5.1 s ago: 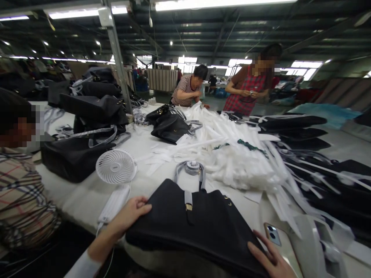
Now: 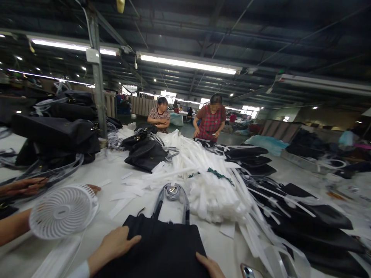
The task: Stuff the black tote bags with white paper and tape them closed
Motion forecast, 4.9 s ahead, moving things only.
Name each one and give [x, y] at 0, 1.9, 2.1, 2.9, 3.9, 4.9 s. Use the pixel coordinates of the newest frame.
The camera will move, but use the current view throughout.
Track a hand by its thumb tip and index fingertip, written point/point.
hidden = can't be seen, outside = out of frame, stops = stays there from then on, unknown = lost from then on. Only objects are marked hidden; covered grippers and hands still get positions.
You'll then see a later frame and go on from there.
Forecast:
black tote bag: [159, 251] [131, 235] [132, 250] [143, 267] [146, 266] [147, 261]
right hand: [197, 252]/[193, 261] [132, 208]/[135, 204] [140, 214]/[143, 213] [138, 208]/[138, 207] [142, 206]/[143, 204] [128, 215]/[137, 218]

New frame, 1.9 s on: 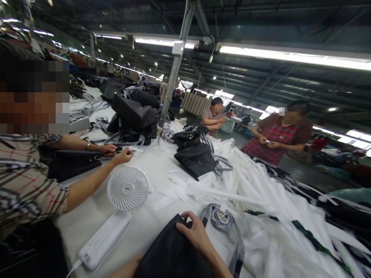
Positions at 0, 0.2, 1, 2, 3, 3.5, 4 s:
black tote bag: [171, 259] [168, 277] outside outside outside outside outside
right hand: [180, 226]/[182, 222] [188, 241]/[190, 240] [185, 229]/[182, 225] [189, 229]/[188, 224] [172, 229]/[178, 236] [170, 224]/[175, 233] [227, 239]/[225, 237]

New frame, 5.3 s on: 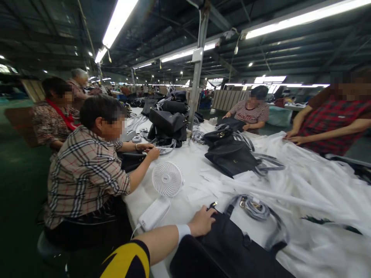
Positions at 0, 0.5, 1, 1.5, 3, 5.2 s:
black tote bag: [226, 253] [224, 263] outside outside outside outside
bundle of white foam strips: [328, 236] [328, 236] [328, 236] [328, 236] [328, 236] outside
left hand: [214, 221]/[217, 214] [194, 245]/[197, 222] [191, 234]/[193, 231] outside/[187, 251] outside/[230, 267] unknown

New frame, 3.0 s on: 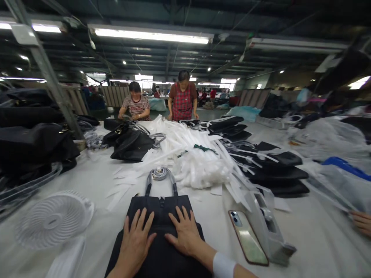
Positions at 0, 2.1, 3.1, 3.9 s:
bundle of white foam strips: [200, 164] [203, 167] [199, 196] [209, 197]
green fabric tie: [203, 148] [203, 148] [203, 148] [189, 181]
long white foam strip: hidden [215, 94] [192, 127] [239, 86]
right hand: [166, 235]/[170, 214] [210, 116]/[208, 120] [187, 136]/[188, 139] [239, 107]/[237, 113]

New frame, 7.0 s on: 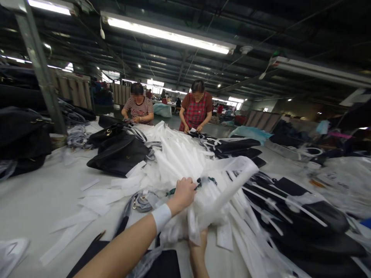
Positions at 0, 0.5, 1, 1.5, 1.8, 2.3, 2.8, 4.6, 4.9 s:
bundle of white foam strips: [191, 193] [186, 182] [187, 187] [179, 175] [174, 171] [174, 172] [170, 176] [177, 167] [177, 167]
green fabric tie: [200, 182] [190, 185] [193, 176] [191, 174] [189, 179] [186, 183] [175, 176] [187, 177] [199, 208]
long white foam strip: [229, 189] [235, 189] [241, 189] [220, 170] [211, 161] hidden hidden hidden hidden
left hand: [195, 191]/[195, 192] [193, 202]/[192, 192] [181, 186]/[185, 184] [197, 184]/[201, 183] [190, 190]/[188, 187] [176, 191]/[182, 192] [143, 204]/[152, 173] [178, 192]/[181, 178] [176, 177]/[175, 180]

